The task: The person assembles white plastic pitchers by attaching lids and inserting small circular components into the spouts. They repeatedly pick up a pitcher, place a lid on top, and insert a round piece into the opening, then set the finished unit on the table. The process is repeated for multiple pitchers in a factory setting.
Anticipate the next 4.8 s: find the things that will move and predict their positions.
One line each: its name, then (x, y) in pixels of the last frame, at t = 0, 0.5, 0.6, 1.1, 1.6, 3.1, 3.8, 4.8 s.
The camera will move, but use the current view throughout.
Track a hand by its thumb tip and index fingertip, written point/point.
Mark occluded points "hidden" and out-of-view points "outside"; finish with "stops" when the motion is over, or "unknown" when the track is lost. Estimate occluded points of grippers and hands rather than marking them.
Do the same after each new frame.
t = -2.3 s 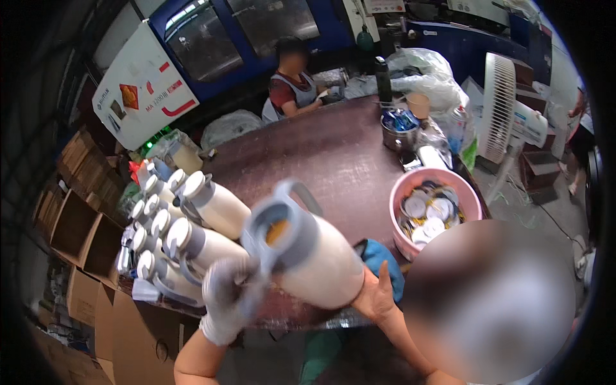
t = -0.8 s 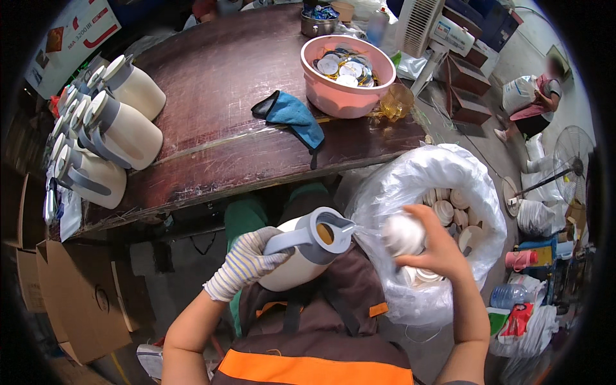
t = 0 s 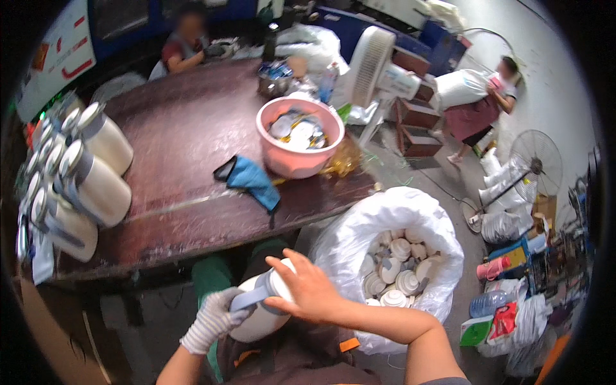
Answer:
white pitcher with gray handle: (260, 308) (252, 337) (252, 340) (260, 318) (260, 321) (239, 269) (241, 272) (245, 276)
white pitcher lid: (284, 281) (255, 339) (255, 344) (276, 284) (265, 287) (230, 232) (231, 231) (245, 228)
round tag with gold string: hidden hidden hidden hidden hidden (299, 142) (324, 129) (239, 278)
left hand: (251, 310)/(249, 300) (256, 284)/(257, 273) (260, 283)/(263, 276) (247, 304)/(243, 292) (241, 295)/(230, 268) (247, 282)/(253, 279) (243, 279)/(250, 278) (237, 278)/(236, 275)
right hand: (270, 301)/(271, 260) (271, 356)/(240, 345) (271, 368)/(240, 355) (266, 297)/(263, 266) (261, 317)/(248, 287) (302, 152)/(301, 143) (318, 125)/(319, 123) (252, 269)/(252, 261)

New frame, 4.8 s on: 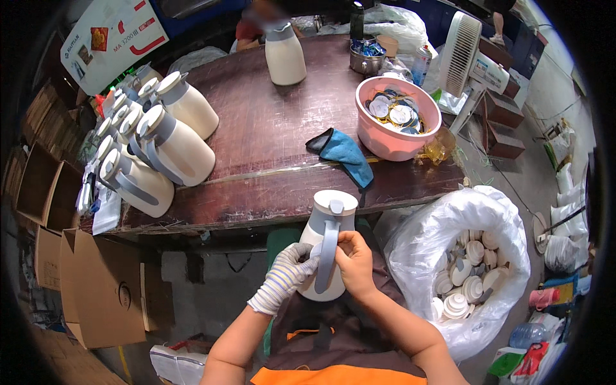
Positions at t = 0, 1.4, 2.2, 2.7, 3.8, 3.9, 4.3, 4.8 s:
white pitcher with gray handle: (325, 252) (323, 260) (314, 269) (315, 276) (224, 125) (223, 122) (224, 120) (212, 112)
white pitcher lid: (335, 203) (325, 210) (307, 227) (315, 234) (199, 95) (199, 92) (201, 92) (193, 85)
round tag with gold string: (319, 253) (361, 238) (335, 279) (338, 285) hidden hidden hidden hidden
left hand: (317, 253)/(316, 249) (298, 246)/(292, 231) (290, 252)/(280, 237) (298, 261)/(289, 242) (197, 116)/(188, 113) (198, 116)/(185, 112) (265, 163)/(259, 139) (252, 149)/(241, 128)
right hand: (334, 246)/(337, 237) (370, 234)/(368, 235) (345, 280)/(345, 282) (347, 287)/(346, 287) (344, 292)/(343, 288) (343, 293)/(343, 289) (344, 286)/(341, 283) (351, 267)/(348, 265)

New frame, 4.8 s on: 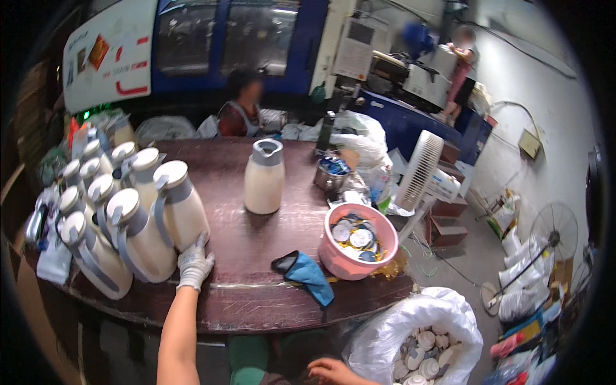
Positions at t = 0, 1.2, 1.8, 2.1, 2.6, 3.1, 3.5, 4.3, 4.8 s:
white pitcher with gray handle: (265, 178) (259, 239) (298, 371) outside (298, 379) (306, 383) (293, 375) (298, 382) outside
white pitcher lid: hidden hidden hidden hidden hidden hidden (404, 362) (333, 371) (334, 372)
left hand: (215, 255)/(205, 232) (200, 254)/(200, 248) (274, 359)/(274, 345) (278, 378)/(278, 368) (292, 368)/(293, 359) (309, 379)/(303, 369) (301, 377)/(294, 366) outside/(307, 377) outside/(304, 375)
right hand: (314, 369)/(310, 367) (284, 239)/(298, 223) (314, 378)/(314, 336) outside/(304, 357) (313, 383)/(318, 353) (392, 368)/(402, 352) (397, 366)/(406, 346) (324, 380)/(324, 352) outside/(318, 363)

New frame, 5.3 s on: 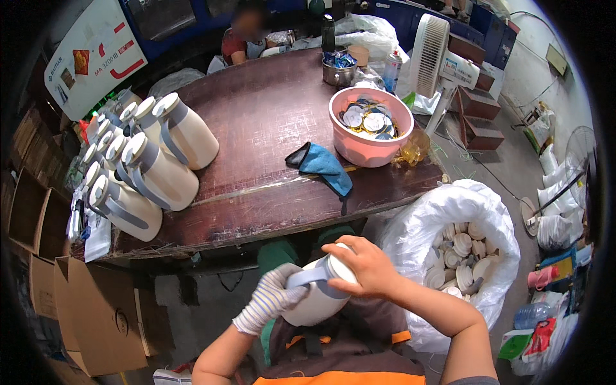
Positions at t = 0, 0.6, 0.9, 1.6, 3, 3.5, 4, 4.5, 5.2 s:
white pitcher with gray handle: (316, 291) (317, 306) (329, 301) (309, 251) (311, 258) (308, 260) (311, 263) (301, 269) (299, 287)
white pitcher lid: (342, 268) (333, 299) (348, 268) (310, 214) (309, 213) (317, 211) (315, 214) (286, 218) (286, 252)
round tag with gold string: hidden hidden hidden (354, 118) (323, 251) (283, 245) (307, 249) (336, 241) (311, 307)
left hand: (315, 292)/(315, 277) (300, 293)/(306, 278) (322, 312)/(327, 305) (318, 273)/(321, 267) (299, 248)/(306, 248) (280, 240)/(283, 239) (299, 253)/(298, 240) (278, 256)/(275, 249) (278, 280)/(271, 266)
right hand: (332, 276)/(333, 243) (336, 349)/(310, 316) (330, 291)/(325, 260) (359, 125)/(353, 119) (329, 247)/(326, 250) (352, 236)/(342, 235) (311, 256)/(301, 229) (345, 230)/(345, 231) (326, 310)/(327, 304)

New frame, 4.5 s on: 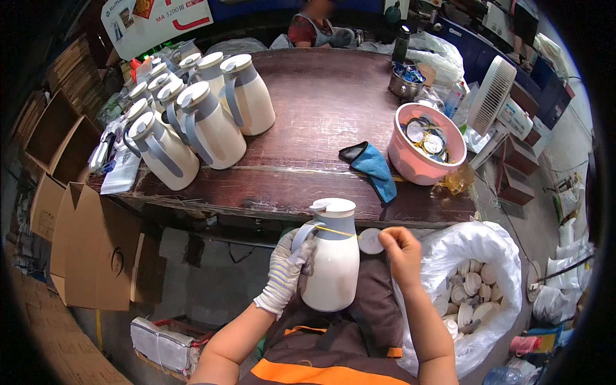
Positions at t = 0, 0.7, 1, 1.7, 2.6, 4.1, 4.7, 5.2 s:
white pitcher with gray handle: (329, 260) (325, 277) (331, 283) (324, 281) (186, 179) (188, 151) stops
white pitcher with gray handle: hidden hidden hidden hidden (325, 63) (325, 63) (330, 89) (339, 309)
white pitcher lid: (333, 206) (326, 239) (339, 254) (320, 249) (164, 144) (163, 118) stops
round tag with gold string: (371, 242) (329, 299) (339, 295) (344, 306) hidden hidden hidden hidden
left hand: (313, 241)/(310, 233) (307, 264)/(303, 249) (306, 281)/(299, 264) (305, 277)/(297, 260) (168, 169)/(152, 165) (313, 98)/(311, 83) (317, 78)/(311, 73) (353, 262)/(355, 239)
right hand: (383, 234)/(382, 235) (342, 306)/(345, 300) (350, 297)/(352, 293) (357, 306)/(360, 303) (348, 296)/(343, 292) (382, 197)/(382, 199) (381, 197)/(384, 201) (346, 274)/(337, 274)

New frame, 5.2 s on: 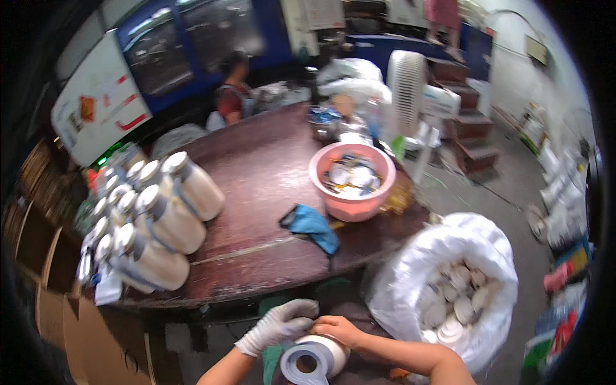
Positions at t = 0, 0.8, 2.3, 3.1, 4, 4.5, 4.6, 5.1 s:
white pitcher with gray handle: (316, 358) (322, 332) (309, 346) (309, 345) (302, 308) (294, 301) (294, 301) (297, 308)
white pitcher lid: hidden (449, 274) (343, 329) (335, 324) (299, 283) (292, 273) (294, 273) (286, 272)
round tag with gold string: hidden hidden hidden hidden (334, 176) (336, 176) (339, 175) (328, 292)
left hand: (305, 319)/(304, 298) (314, 330)/(310, 323) (309, 335)/(311, 325) (319, 329)/(314, 314) (308, 333)/(315, 333) (301, 317)/(312, 321) (300, 313)/(313, 320) (273, 301)/(300, 302)
right hand: (315, 327)/(309, 329) (445, 280)/(452, 267) (336, 340)/(323, 315) (335, 343)/(326, 318) (345, 185)/(346, 183) (345, 177)/(336, 164) (347, 175)/(342, 164) (338, 288)/(336, 289)

